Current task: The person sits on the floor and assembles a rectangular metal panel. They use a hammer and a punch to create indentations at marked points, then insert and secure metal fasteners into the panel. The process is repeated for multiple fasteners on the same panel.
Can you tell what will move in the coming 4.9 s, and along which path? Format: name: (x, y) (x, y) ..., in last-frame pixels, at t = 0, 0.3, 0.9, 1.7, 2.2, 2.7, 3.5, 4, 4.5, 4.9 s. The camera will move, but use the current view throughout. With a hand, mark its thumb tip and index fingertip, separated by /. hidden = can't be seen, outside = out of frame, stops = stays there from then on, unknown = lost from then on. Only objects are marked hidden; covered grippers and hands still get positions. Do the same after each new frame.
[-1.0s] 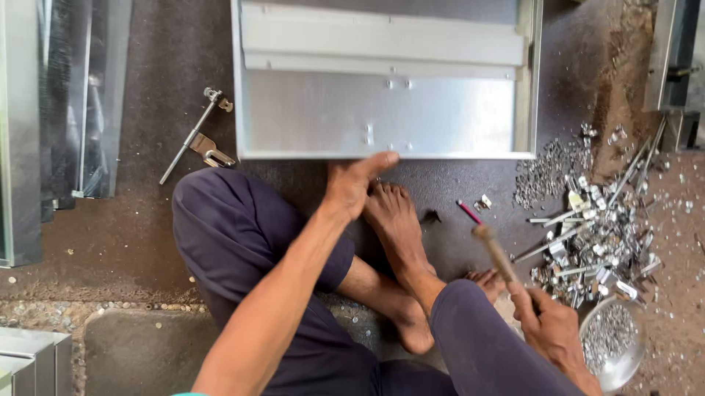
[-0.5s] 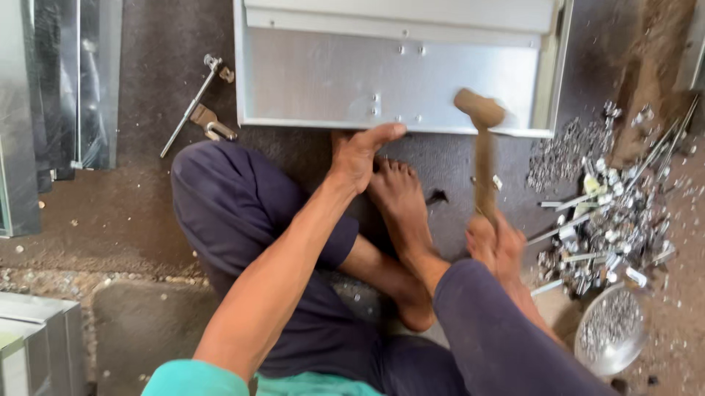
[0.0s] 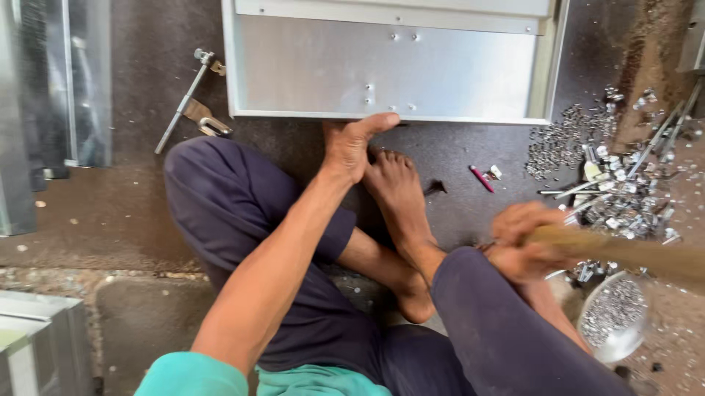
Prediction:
rectangular metal panel: (391, 33) (386, 35) (421, 9) (459, 20) (457, 19) (444, 11) outside stops
wooden-handled hammer: (622, 251) (616, 272) (570, 27) (522, 131) (504, 142) (553, 272) (585, 249) (585, 249) (585, 249) hidden
small metal fastener clip: (495, 173) (495, 173) (495, 173) (495, 173) (495, 173) (495, 173) (496, 174) (492, 168) (488, 161) (468, 167)
left hand: (394, 123)/(376, 95) (384, 126)/(368, 102) (414, 109)/(410, 115) (410, 114)/(401, 96) (410, 115)/(398, 94) (414, 110)/(398, 94) (500, 165)/(512, 163) (498, 180)/(510, 179) (490, 172)/(498, 157) (479, 170)/(485, 146)
right hand: (465, 198)/(465, 198) (470, 201)/(474, 207) (494, 115)/(525, 108) (506, 199)/(501, 199) (494, 212)/(495, 202) (545, 307)/(561, 316) (579, 170)/(581, 169) (551, 132)/(554, 130) (511, 178)/(522, 171) (507, 175)/(507, 165)

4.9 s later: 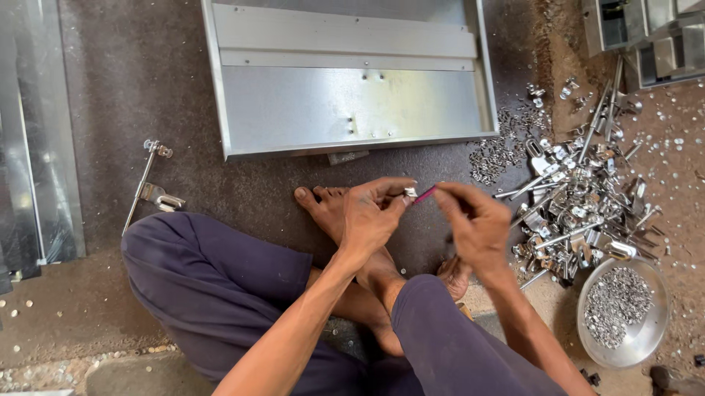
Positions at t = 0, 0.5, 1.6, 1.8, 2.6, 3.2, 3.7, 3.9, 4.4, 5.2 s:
rectangular metal panel: (350, 53) (350, 53) (347, 8) (335, 3) (354, 70) (355, 85) (357, 83) (351, 89) (336, 92) (363, 109)
wooden-handled hammer: hidden hidden hidden hidden hidden hidden (459, 276) (463, 279) (409, 194) (468, 240)
small metal fastener clip: (410, 192) (409, 206) outside outside hidden hidden hidden hidden hidden hidden
left hand: (407, 196)/(409, 173) (393, 200)/(401, 160) outside outside (311, 122)/(320, 122) (341, 181)/(343, 178) (336, 186)/(332, 174) (334, 189)/(328, 176) (319, 180)/(315, 171) (327, 180)/(327, 171)
right hand: (434, 195)/(433, 186) (417, 205)/(412, 190) outside outside (368, 120)/(363, 119) (417, 161)/(435, 154) (363, 207)/(359, 185) (360, 210)/(353, 187) (407, 232)/(409, 222) (355, 201)/(350, 181)

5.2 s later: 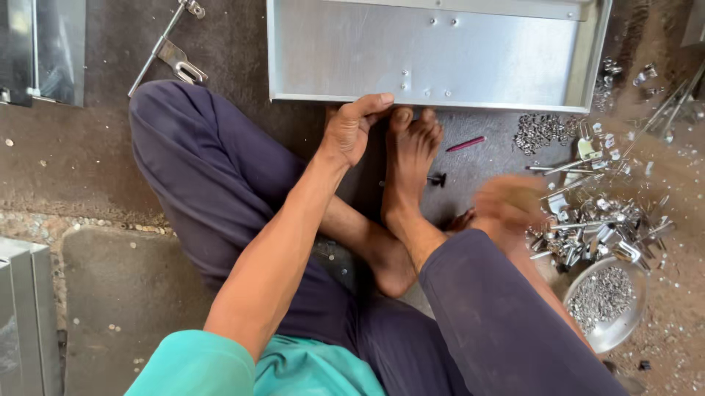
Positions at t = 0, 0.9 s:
rectangular metal panel: (432, 33) outside
wooden-handled hammer: (523, 198) (547, 223)
left hand: (381, 102)/(380, 93) (447, 46)/(444, 46)
right hand: (400, 134)/(405, 110) (518, 206)/(539, 191)

